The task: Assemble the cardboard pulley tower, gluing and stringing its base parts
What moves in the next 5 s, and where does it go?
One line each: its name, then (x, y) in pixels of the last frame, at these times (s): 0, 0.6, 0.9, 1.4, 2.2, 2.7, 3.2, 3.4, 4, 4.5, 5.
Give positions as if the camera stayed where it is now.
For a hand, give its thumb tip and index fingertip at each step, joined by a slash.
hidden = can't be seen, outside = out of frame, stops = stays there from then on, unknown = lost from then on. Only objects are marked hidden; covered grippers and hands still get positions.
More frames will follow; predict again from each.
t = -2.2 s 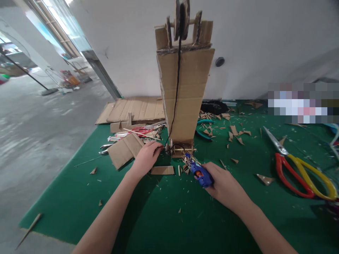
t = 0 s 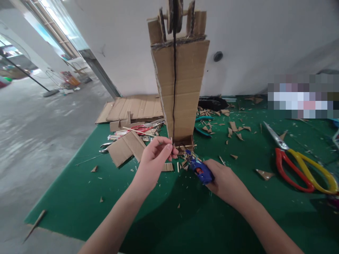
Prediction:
blue hot glue gun: (201, 170) (212, 163) (211, 163) (212, 159) (212, 158) (211, 157) stops
black string: (175, 92) (173, 97) (178, 100) (171, 102) (176, 95) stops
left hand: (170, 145)/(171, 145) (189, 181)/(195, 168) (200, 199)/(213, 180) (174, 179)/(188, 170) (156, 149)/(156, 143) (161, 145)/(161, 150) (162, 146)/(162, 149) (162, 146)/(162, 149) (163, 149)/(163, 151) (164, 151)/(162, 152) (164, 153)/(163, 154)
right hand: (207, 178)/(202, 172) (205, 168)/(211, 172) (204, 168)/(208, 171) (203, 164)/(210, 172) (202, 164)/(208, 173) (201, 162)/(209, 175) (202, 163)/(211, 177) (202, 163)/(211, 177) (203, 160)/(211, 172) (203, 160)/(211, 174) (202, 161)/(210, 175)

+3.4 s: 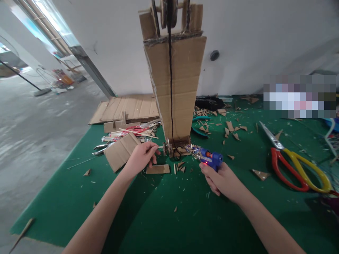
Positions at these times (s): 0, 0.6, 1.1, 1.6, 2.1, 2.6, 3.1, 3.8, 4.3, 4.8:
blue hot glue gun: (210, 158) (211, 157) (210, 157) (209, 157) (217, 158) (232, 146) stops
black string: (171, 95) (171, 95) (171, 95) (171, 95) (171, 95) (171, 95) (168, 101) (171, 112) (170, 111) (169, 110)
left hand: (159, 147)/(158, 150) (160, 151)/(159, 153) (161, 153)/(159, 154) (161, 155)/(160, 155) (160, 155)/(160, 155) (169, 146)/(168, 135) (183, 145)/(181, 153) (163, 148)/(169, 144) (159, 152)/(158, 160) (160, 153)/(158, 159)
right hand: (199, 164)/(209, 179) (200, 162)/(208, 173) (200, 162)/(208, 176) (199, 163)/(208, 177) (207, 162)/(200, 163) (234, 160)/(235, 142) (233, 153)/(240, 139) (190, 158)/(185, 157) (189, 162)/(184, 160) (190, 161)/(184, 159)

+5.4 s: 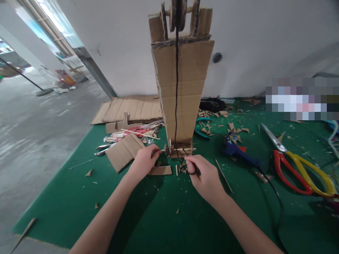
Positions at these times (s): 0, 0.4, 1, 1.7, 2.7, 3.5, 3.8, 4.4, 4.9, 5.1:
black string: (176, 111) (180, 110) (177, 109) (173, 108) (172, 108) (175, 109) (173, 109) (172, 109) (171, 109) (169, 109)
left hand: (161, 151)/(160, 154) (160, 149)/(160, 151) (161, 148)/(160, 154) (163, 153)/(161, 159) (163, 158)/(161, 160) (161, 153)/(161, 151) (160, 151)/(161, 154) (159, 152)/(160, 152) stops
right hand: (191, 166)/(184, 161) (188, 166)/(182, 163) (187, 168)/(180, 165) (187, 168)/(179, 163) (185, 171)/(177, 169) stops

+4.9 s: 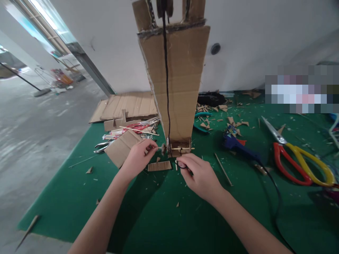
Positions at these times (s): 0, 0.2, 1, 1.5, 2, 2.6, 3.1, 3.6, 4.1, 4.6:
left hand: (157, 148)/(158, 148) (156, 149)/(157, 150) (157, 154)/(158, 153) (159, 153)/(157, 158) (159, 150)/(157, 154) (159, 148)/(159, 152) (159, 148)/(159, 150) (159, 153)/(158, 154) (160, 157)/(159, 157) (158, 157)/(160, 157)

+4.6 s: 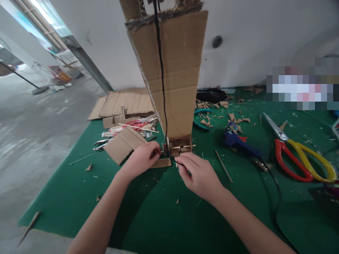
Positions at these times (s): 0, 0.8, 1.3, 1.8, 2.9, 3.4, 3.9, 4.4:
left hand: (158, 154)/(159, 155) (159, 150)/(159, 153) (157, 146)/(159, 147) (155, 147)/(157, 148) (160, 152)/(157, 156) (160, 154)/(156, 157) (159, 152)/(157, 154) (157, 148)/(158, 152)

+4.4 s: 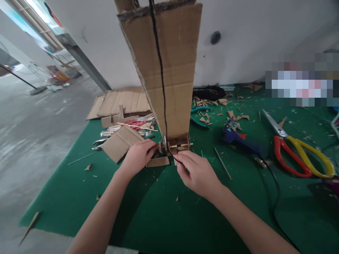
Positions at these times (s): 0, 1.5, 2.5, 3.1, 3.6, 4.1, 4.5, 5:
black string: (164, 94) (160, 92) (159, 93) (164, 93) (167, 94) (157, 93) (159, 93) (153, 93)

